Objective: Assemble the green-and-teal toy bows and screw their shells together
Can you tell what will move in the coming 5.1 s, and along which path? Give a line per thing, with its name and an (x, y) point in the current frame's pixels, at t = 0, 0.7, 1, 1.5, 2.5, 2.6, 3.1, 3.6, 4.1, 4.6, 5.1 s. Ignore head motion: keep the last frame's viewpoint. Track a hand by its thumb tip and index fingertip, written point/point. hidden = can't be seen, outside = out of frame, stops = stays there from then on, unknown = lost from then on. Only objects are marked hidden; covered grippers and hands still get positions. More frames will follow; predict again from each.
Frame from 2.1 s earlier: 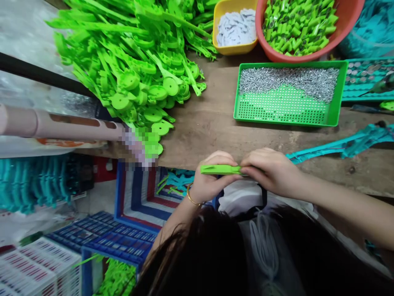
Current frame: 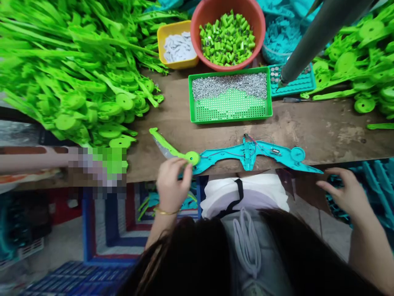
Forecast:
teal bow body shell: (248, 153) (248, 152) (248, 150) (262, 148) stops
green limb half shell: hidden hidden hidden hidden (349, 87) (345, 87) (348, 75) (374, 70) (352, 84) (354, 83) (359, 93)
thin wire with LED: hidden (288, 171) (346, 173) (325, 183) (295, 203) (293, 199) (323, 130) hidden hidden hidden hidden
left hand: (193, 166)/(191, 163) (244, 168)/(239, 154) (243, 166)/(239, 153) (324, 106)/(314, 104) (391, 41)/outside (379, 53)/(380, 48) outside/(384, 5) (321, 109)/(321, 96) (299, 132)/(298, 123) (308, 113)/(306, 109) outside
right hand: (314, 178)/(319, 170) (294, 178)/(292, 177) outside (335, 183)/(330, 177) (308, 212)/(301, 211) (307, 207)/(299, 207) (320, 148)/(313, 146) (302, 99)/(301, 99) (309, 153)/(305, 150) stops

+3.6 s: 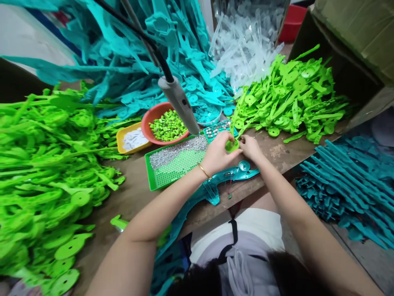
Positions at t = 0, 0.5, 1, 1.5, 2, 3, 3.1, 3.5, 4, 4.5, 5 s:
green limb half shell: hidden hidden hidden (297, 112) (263, 78) (247, 131) (239, 116) (241, 114) (229, 119) (273, 157) (290, 173)
green limb half shell: (235, 134) (241, 136) (252, 129) (255, 133) stops
green limb half shell: hidden hidden hidden hidden (286, 105) (262, 153) (261, 144) (273, 128) (273, 128) (265, 128) (262, 128)
left hand: (240, 150)/(234, 144) (240, 166)/(237, 161) (246, 148)/(244, 146) (295, 117)/(299, 117) (260, 62)/(259, 58) (250, 131)/(258, 116) (240, 125)/(245, 105) (246, 123)/(245, 105) (238, 125)/(236, 113) (273, 135)/(277, 124) (250, 138)/(253, 135)
right hand: (237, 141)/(238, 140) (259, 178)/(259, 175) (258, 177)/(257, 177) (261, 177)/(258, 177) (277, 174)/(276, 171) (267, 141)/(264, 143) (285, 130)/(275, 136) (295, 132)/(291, 135) (305, 138)/(298, 144) (262, 157)/(263, 155) (288, 179)/(277, 174)

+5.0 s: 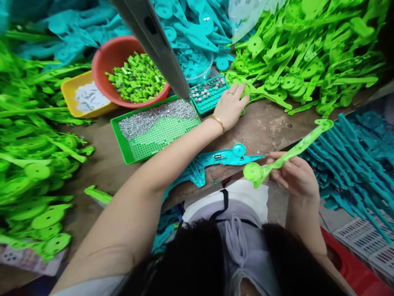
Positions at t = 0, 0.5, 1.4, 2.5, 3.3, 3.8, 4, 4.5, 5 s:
green limb half shell: (289, 153) (263, 128) (249, 132) (258, 132) (258, 132) (258, 132) (258, 132) (259, 125) (257, 125)
thin wire with LED: hidden hidden (262, 156) (260, 148) (266, 155) (263, 155) (262, 128) (259, 125) (258, 128)
left hand: (247, 106)/(252, 102) (241, 159)/(249, 144) (236, 155)/(241, 144) (257, 150)/(253, 156) (277, 162)/(270, 169) (262, 152)/(261, 157) (257, 129)/(258, 130) (258, 135)/(256, 134) (255, 135)/(255, 136)
right hand: (287, 162)/(274, 154) (268, 146)/(265, 142) (257, 159)/(256, 153) (263, 145)/(259, 141) (265, 156)/(266, 154) (268, 153)/(268, 149) (264, 123)/(264, 123) (261, 121)/(261, 123) (261, 132)/(256, 123)

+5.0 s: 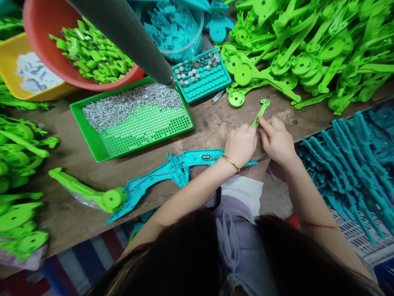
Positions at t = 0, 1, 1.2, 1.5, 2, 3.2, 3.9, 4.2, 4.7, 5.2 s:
green limb half shell: (255, 123) (257, 127) (255, 128) (255, 128) (253, 131) (250, 133) (252, 126) (252, 127) (253, 129) (252, 130)
thin wire with LED: (257, 124) (255, 130) (253, 131) (252, 132) (250, 139) (247, 142) (245, 141) (244, 142) (247, 138) (247, 137)
left hand: (253, 132)/(253, 132) (252, 132)/(261, 122) (249, 133)/(256, 113) (248, 137)/(256, 114) (245, 140)/(249, 138) (243, 146)/(244, 146) stops
right hand: (259, 130)/(255, 117) (258, 133)/(253, 130) (258, 135)/(253, 129) (256, 138)/(251, 135) (254, 143)/(252, 140) (249, 144)/(248, 143) (247, 140)/(243, 137) (245, 138)/(244, 138) (257, 131)/(254, 131) (253, 132)/(251, 131)

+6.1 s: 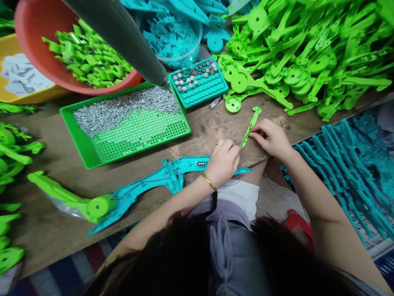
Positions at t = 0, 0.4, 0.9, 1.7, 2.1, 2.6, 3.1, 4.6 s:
green limb half shell: (247, 134) (248, 134) (248, 134) (246, 137) (246, 137) (244, 145) stops
thin wire with LED: (244, 141) (244, 142) (245, 140) (242, 144) (238, 149) (233, 160) (229, 161) hidden
left hand: (238, 152)/(239, 154) (238, 151)/(239, 153) (238, 153)/(243, 144) (239, 161)/(232, 158) (237, 159)/(234, 159) (225, 174)/(231, 168) (209, 172)/(212, 166) (199, 166)/(209, 166)
right hand: (250, 135)/(249, 134) (253, 141)/(247, 134) (251, 143)/(245, 138) (251, 136)/(249, 134) (243, 153)/(238, 150) (240, 156)/(238, 153) (240, 157)/(238, 153) (217, 168)/(215, 165)

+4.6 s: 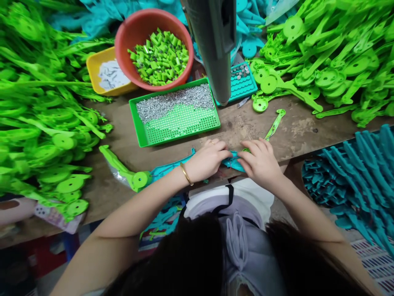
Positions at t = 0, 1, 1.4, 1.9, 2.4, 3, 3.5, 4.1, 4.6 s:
green limb half shell: (268, 137) (268, 136) (250, 134) (250, 134) (253, 134) (254, 135) (254, 134) stops
clear plastic blade: hidden hidden hidden hidden (310, 114) (319, 130) (268, 132) (264, 134) (261, 130)
left hand: (224, 156)/(231, 157) (224, 152)/(228, 159) (214, 150)/(218, 154) (218, 153)/(219, 152) (247, 159)/(242, 145) (250, 167)/(243, 144) stops
right hand: (240, 159)/(238, 157) (234, 158)/(233, 158) (239, 103)/(239, 106) unknown

